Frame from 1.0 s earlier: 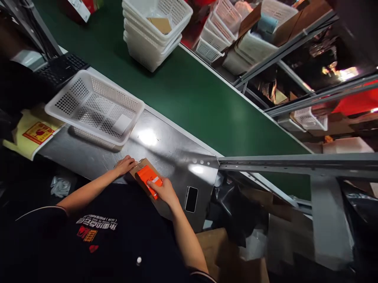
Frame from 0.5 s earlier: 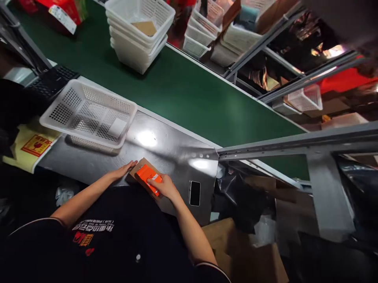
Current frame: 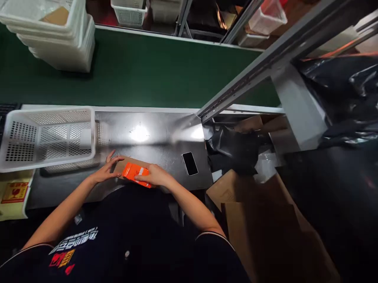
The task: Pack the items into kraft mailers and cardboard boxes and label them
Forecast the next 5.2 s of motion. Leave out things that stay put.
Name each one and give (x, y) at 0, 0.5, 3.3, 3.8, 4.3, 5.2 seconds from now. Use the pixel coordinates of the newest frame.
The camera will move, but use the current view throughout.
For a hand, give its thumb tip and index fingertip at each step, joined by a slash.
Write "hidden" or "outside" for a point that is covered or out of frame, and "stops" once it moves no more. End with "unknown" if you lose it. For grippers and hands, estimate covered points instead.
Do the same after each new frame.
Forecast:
orange tape dispenser: (136, 174) (168, 180) (167, 168) (164, 188) stops
small brown cardboard box: (129, 169) (131, 170) (136, 160) stops
white shipping label: (80, 141) (80, 141) hidden (80, 112) (140, 168) (154, 186)
right hand: (138, 179)/(145, 179) (161, 185)/(166, 185) (168, 166)/(167, 161) (160, 157)/(158, 156) (144, 150)/(147, 150) (142, 172)/(145, 172)

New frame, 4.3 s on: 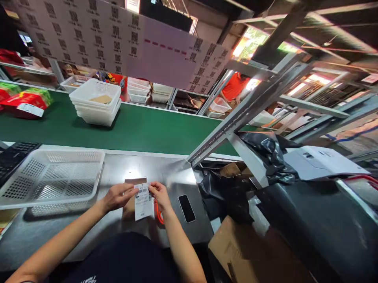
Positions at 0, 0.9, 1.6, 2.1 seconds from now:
white shipping label: (142, 201) (158, 215) (151, 210) (139, 202)
left hand: (130, 190)/(136, 189) (148, 204)/(143, 205) (147, 203)/(143, 205) (135, 220)/(129, 222)
right hand: (147, 184)/(147, 186) (145, 204)/(147, 206) (144, 203)/(142, 198) (141, 188)/(140, 188)

